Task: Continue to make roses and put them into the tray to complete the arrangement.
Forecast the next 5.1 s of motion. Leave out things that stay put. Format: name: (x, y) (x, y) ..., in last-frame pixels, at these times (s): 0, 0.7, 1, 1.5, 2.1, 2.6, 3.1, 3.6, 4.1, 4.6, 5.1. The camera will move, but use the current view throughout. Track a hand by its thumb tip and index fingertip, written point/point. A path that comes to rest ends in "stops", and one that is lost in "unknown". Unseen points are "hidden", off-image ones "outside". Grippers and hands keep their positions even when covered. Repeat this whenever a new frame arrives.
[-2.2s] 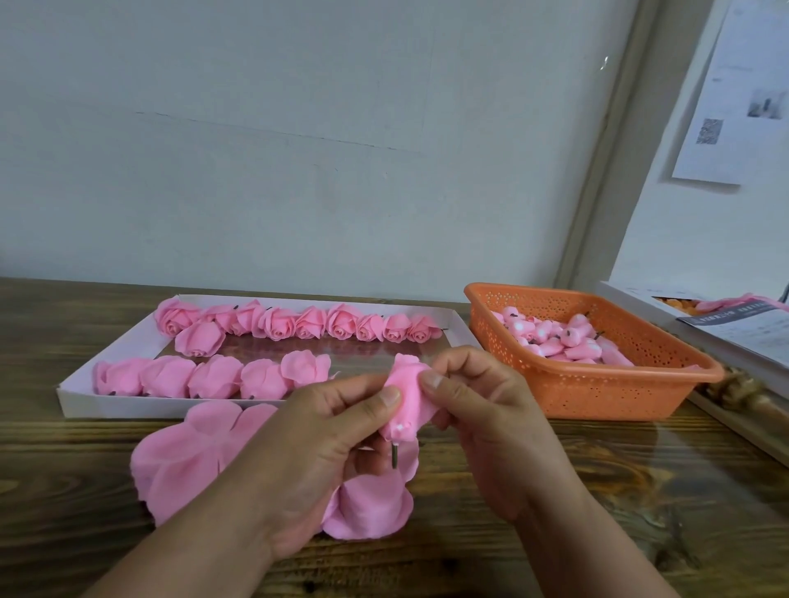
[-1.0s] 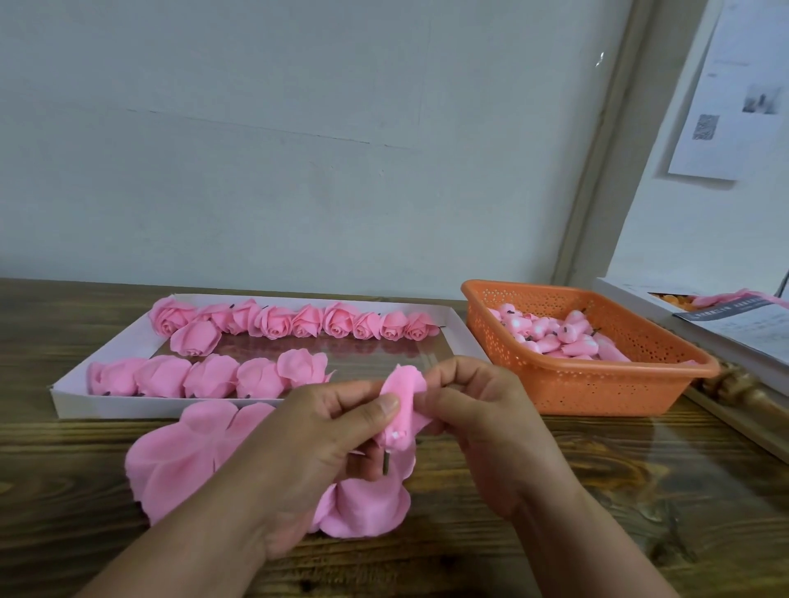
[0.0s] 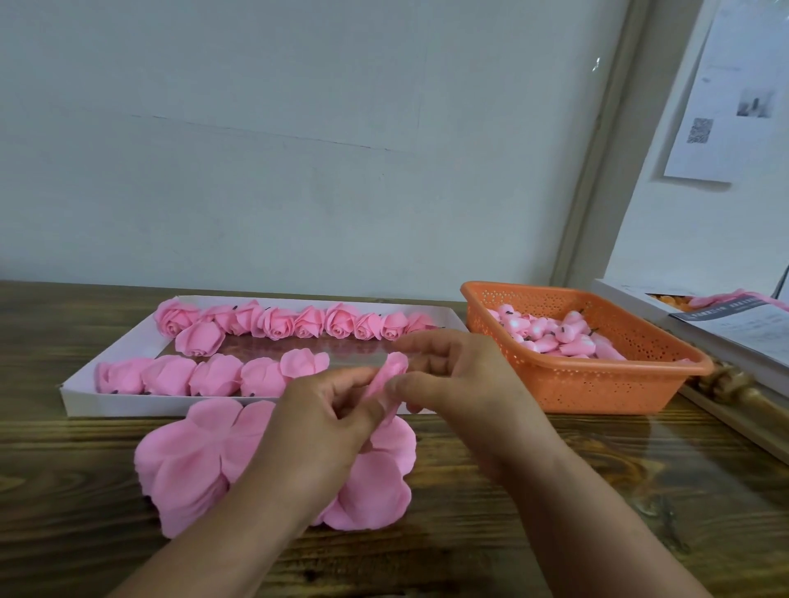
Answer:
pink rosebud with short stem: (386, 385) (359, 434) (351, 450) (320, 388) (326, 389) (315, 412) (323, 399) (288, 382) (286, 383) (298, 384) (312, 395)
pink five-petal sheet: (364, 462) (364, 462) (364, 462) (364, 462) (364, 462) (364, 462) (364, 462) (364, 462) (364, 462) (383, 392) (385, 333)
left hand: (404, 384)/(415, 373) (397, 435)/(434, 458) (400, 423)/(407, 475) (316, 315)/(374, 337) (343, 338)/(371, 356) (356, 348)/(347, 396) (327, 320)/(326, 385) (295, 308)/(321, 303) (285, 310)/(315, 307) (307, 320)/(343, 329) (331, 331)/(363, 353)
right hand: (383, 388)/(382, 354) (383, 397)/(372, 389) (354, 404)/(345, 395) (314, 406)/(323, 381) (310, 403)/(313, 389) (317, 413)/(310, 421) (306, 421)/(303, 414) (407, 403)/(408, 401) (368, 404)/(367, 420) (384, 346)/(382, 346) (413, 285)/(408, 287)

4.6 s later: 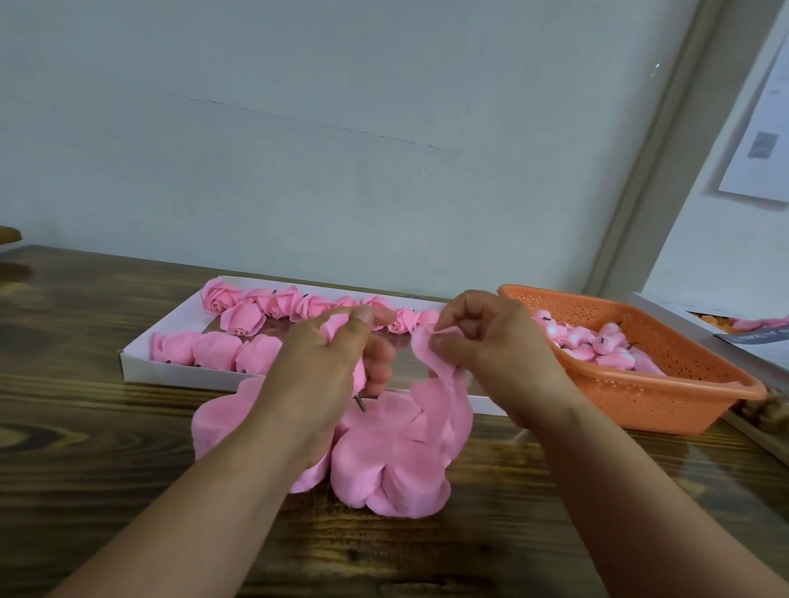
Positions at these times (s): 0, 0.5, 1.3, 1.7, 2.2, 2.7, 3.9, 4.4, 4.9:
pink rosebud with short stem: (351, 370) (370, 381) (386, 392) (376, 379) (378, 387) (395, 398) (390, 397) (348, 327) (353, 288)
pink five-petal sheet: (444, 385) (448, 326) (432, 328) (422, 335) (419, 372) (447, 419) (439, 414) (416, 357) (388, 354)
left hand: (362, 309)/(399, 321) (390, 321)/(422, 345) (401, 333)/(433, 351) (385, 319)/(417, 337) (398, 335)/(434, 354) (450, 369)/(468, 380) (453, 395)/(456, 392) (314, 287)/(423, 302) (340, 296)/(420, 314)
right hand: (432, 340)/(434, 340) (466, 282)/(462, 285) (444, 297)/(448, 296) (447, 294)/(450, 297) (407, 320)/(408, 311) (393, 371)/(369, 370) (383, 366)/(381, 372) (370, 305)/(374, 305) (384, 282)/(379, 282)

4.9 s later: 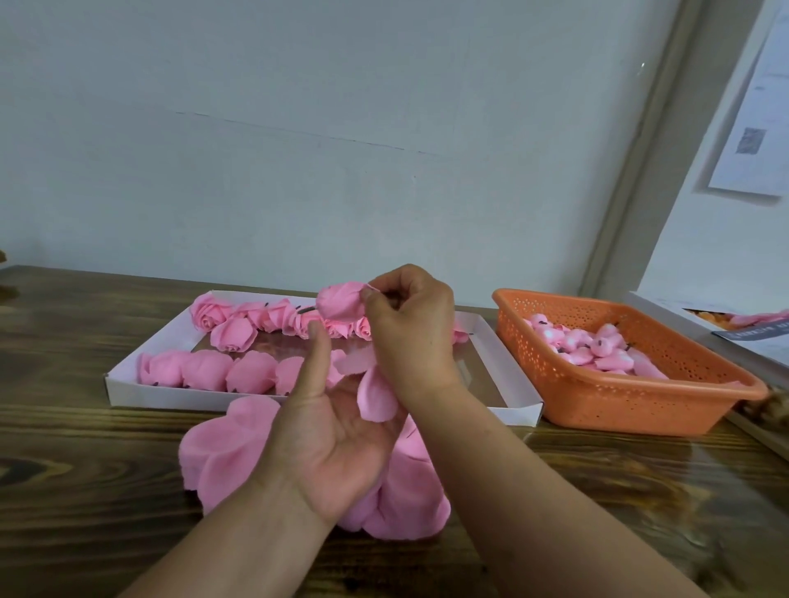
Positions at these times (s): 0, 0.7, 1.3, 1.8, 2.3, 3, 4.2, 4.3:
pink rosebud with short stem: (343, 302) (412, 293) (448, 325) (432, 330) (395, 323) (435, 341) (405, 389) (402, 388)
pink five-petal sheet: (376, 376) (386, 368) (384, 367) (392, 372) (406, 390) (400, 384) (395, 409) (394, 407)
left hand: (327, 313)/(412, 327) (354, 350)/(382, 343) (347, 355)/(395, 344) (359, 357)/(405, 351) (364, 349)/(421, 355) (403, 373)/(416, 363) (398, 374)/(433, 377) (389, 374)/(424, 374)
right hand: (374, 294)/(368, 296) (440, 277)/(436, 281) (474, 312)/(468, 311) (461, 315)/(449, 321) (423, 299)/(415, 310) (460, 321)/(453, 328) (428, 364)/(431, 385) (428, 364)/(428, 385)

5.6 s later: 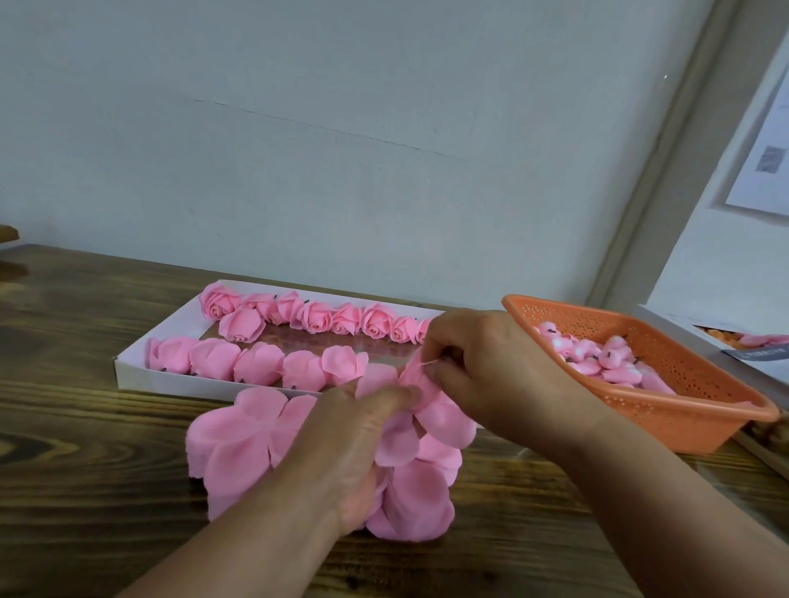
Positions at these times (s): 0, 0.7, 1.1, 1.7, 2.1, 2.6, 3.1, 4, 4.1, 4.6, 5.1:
pink rosebud with short stem: (420, 380) (415, 388) (415, 391) (415, 391) (415, 388) (413, 391) (414, 385) (435, 384) (438, 388) (446, 387) (430, 368)
pink five-petal sheet: (417, 413) (409, 420) (408, 425) (409, 426) (408, 424) (408, 429) (410, 420) (418, 416) (422, 419) (427, 424) (416, 410)
left hand: (423, 398)/(429, 390) (406, 376)/(413, 372) (414, 379)/(423, 385) (413, 379)/(423, 382) (410, 376)/(425, 387) (413, 382)/(429, 388) (423, 379)/(433, 375) (429, 381)/(440, 377) (432, 382)/(443, 375) (441, 387)/(454, 380) (422, 370)/(449, 377)
right hand: (429, 357)/(428, 366) (415, 367)/(412, 370) (435, 384)/(389, 363) (438, 383)/(423, 388) (409, 391)/(405, 378) (422, 390)/(415, 391) (408, 368)/(419, 367) (416, 373)/(420, 374) (418, 380)/(424, 372) (434, 392)/(422, 362) (463, 377)/(492, 368)

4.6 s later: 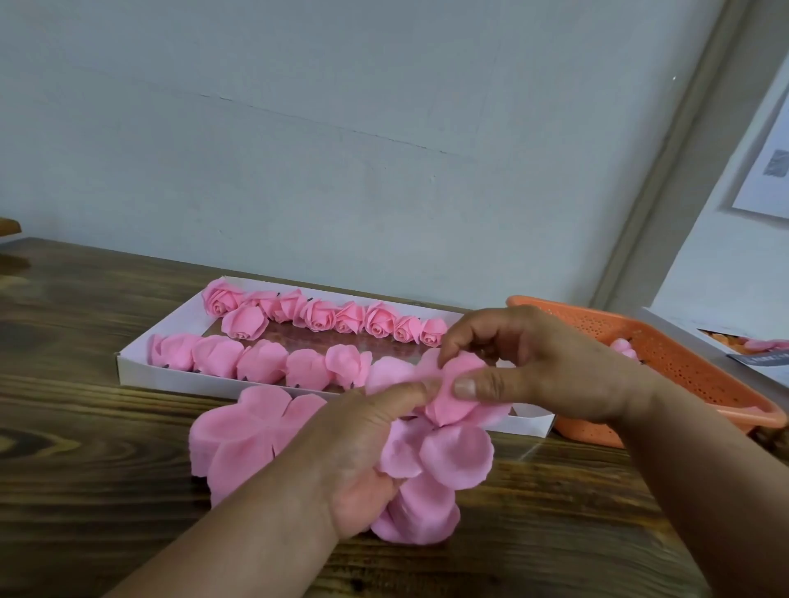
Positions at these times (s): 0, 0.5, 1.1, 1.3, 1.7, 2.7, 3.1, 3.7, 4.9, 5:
pink rosebud with short stem: (455, 388) (438, 369) (432, 365) (440, 372) (444, 388) (429, 388) (421, 385) (425, 378) (436, 380) (435, 383)
pink five-petal sheet: (435, 425) (424, 411) (423, 407) (424, 412) (433, 425) (421, 416) (412, 409) (416, 397) (432, 416) (430, 417)
left hand: (450, 389)/(462, 381) (431, 371)/(457, 379) (428, 366)/(452, 362) (435, 378)/(465, 383) (443, 390)/(470, 395) (434, 382)/(446, 375) (422, 378)/(426, 367) (397, 373)/(428, 389) (405, 338)/(458, 369) (407, 352)/(445, 373)
right hand: (444, 394)/(432, 363) (473, 378)/(503, 370) (433, 373)/(430, 378) (453, 381)/(443, 385) (456, 389)/(467, 387) (434, 380)/(430, 381) (418, 381)/(426, 380) (433, 365)/(444, 372) (445, 378)/(443, 359) (444, 382)/(444, 367)

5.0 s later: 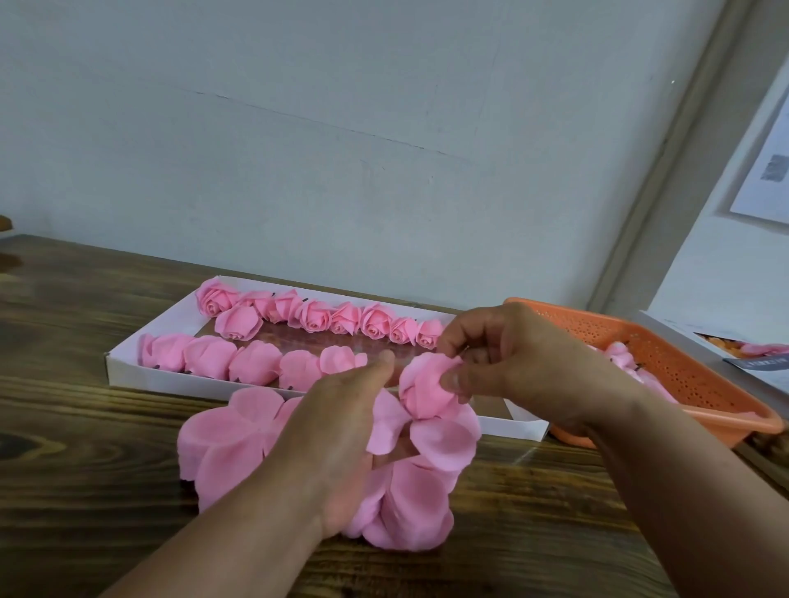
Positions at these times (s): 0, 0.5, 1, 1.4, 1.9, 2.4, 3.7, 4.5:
pink rosebud with short stem: (429, 386) (428, 393) (422, 388) (414, 388) (404, 386) (409, 381) (411, 378) (387, 399)
pink five-petal sheet: (424, 422) (423, 428) (422, 427) (416, 425) (410, 424) (413, 422) (392, 401) (390, 424)
left hand: (401, 355)/(440, 377) (416, 376)/(441, 387) (415, 381)/(434, 379) (414, 385)/(417, 370) (409, 384)/(407, 373) (396, 359)/(409, 365) (377, 371)/(398, 386) (363, 366)/(374, 394)
right hand: (438, 385)/(438, 370) (436, 378)/(441, 372) (426, 374)/(431, 366) (417, 369)/(419, 369) (387, 365)/(413, 369) (419, 366)/(420, 367) (432, 359)/(428, 369) (401, 378)/(390, 391)

